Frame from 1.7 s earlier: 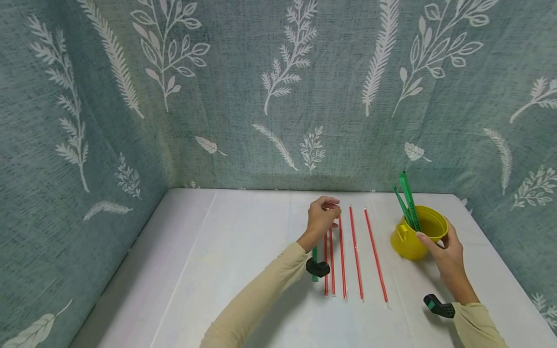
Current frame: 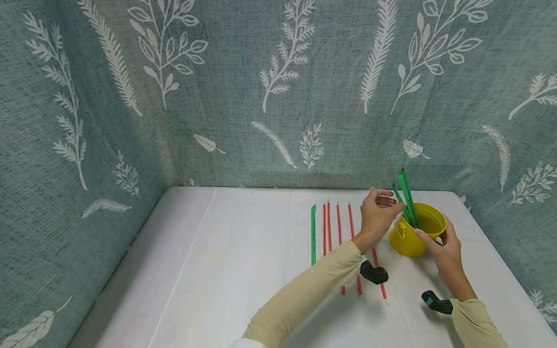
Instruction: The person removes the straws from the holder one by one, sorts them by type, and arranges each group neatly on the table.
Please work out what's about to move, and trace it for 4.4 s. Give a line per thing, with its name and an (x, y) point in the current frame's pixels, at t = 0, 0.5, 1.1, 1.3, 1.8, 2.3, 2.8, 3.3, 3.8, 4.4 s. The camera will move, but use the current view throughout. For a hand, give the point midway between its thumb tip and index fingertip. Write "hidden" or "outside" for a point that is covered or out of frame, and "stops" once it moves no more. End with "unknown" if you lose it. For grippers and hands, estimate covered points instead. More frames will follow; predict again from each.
green wrapped straw: hidden hidden (406, 204) (406, 206) (404, 204) (400, 198) (393, 193) (383, 190) (371, 190) (360, 196)
left hand: (390, 199) (392, 198) (394, 200) (394, 200) (393, 195) (388, 186) (381, 177) (364, 169) (352, 170) (345, 175)

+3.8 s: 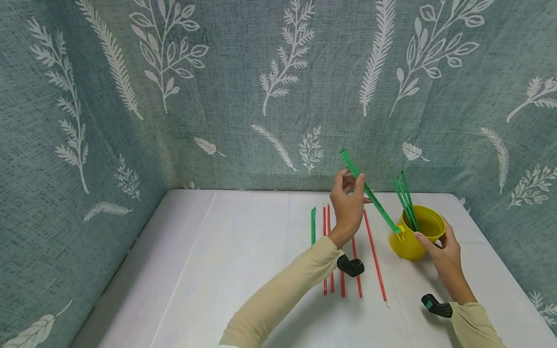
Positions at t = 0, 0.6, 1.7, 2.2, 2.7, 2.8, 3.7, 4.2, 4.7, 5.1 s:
green wrapped straw: (371, 192) (359, 199) (341, 216) (341, 222) (329, 230) (328, 231) (308, 237) stops
left hand: (351, 172) (344, 177) (330, 189) (324, 195) (315, 202) (313, 203) (302, 212) (302, 213) stops

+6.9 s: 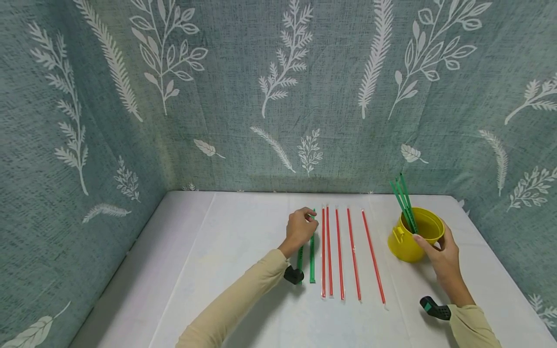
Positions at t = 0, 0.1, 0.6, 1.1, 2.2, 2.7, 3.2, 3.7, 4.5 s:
left hand: (308, 217) (311, 216) (331, 209) (353, 204) (381, 195) (390, 191) (389, 198) (388, 197) (382, 182)

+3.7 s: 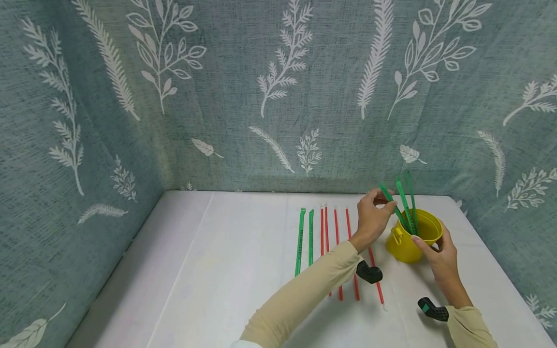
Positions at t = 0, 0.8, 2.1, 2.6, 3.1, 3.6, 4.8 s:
green wrapped straw: (397, 210) (391, 204) (355, 209) (342, 220) (325, 228) (313, 238) (295, 245)
left hand: (387, 198) (381, 182) (329, 172) (317, 181) (305, 191) (298, 201) (285, 213)

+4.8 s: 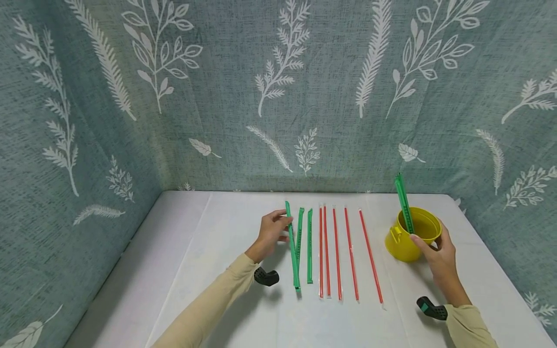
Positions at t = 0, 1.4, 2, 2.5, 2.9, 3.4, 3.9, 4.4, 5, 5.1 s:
left hand: (283, 213) (284, 218) (295, 205) (311, 199) (331, 195) (357, 193) (379, 194) (395, 196) (397, 200) (397, 202)

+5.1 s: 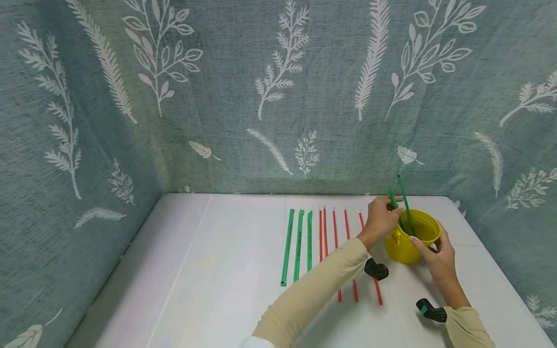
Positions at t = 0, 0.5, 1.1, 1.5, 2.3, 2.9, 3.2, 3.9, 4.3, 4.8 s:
green wrapped straw: (399, 213) (396, 206) (390, 196) (383, 194) (357, 204) (340, 212) (332, 215) (315, 222) (307, 226) (293, 234)
left hand: (395, 204) (387, 191) (376, 174) (369, 171) (349, 176) (333, 183) (325, 187) (310, 194) (304, 197) (290, 203)

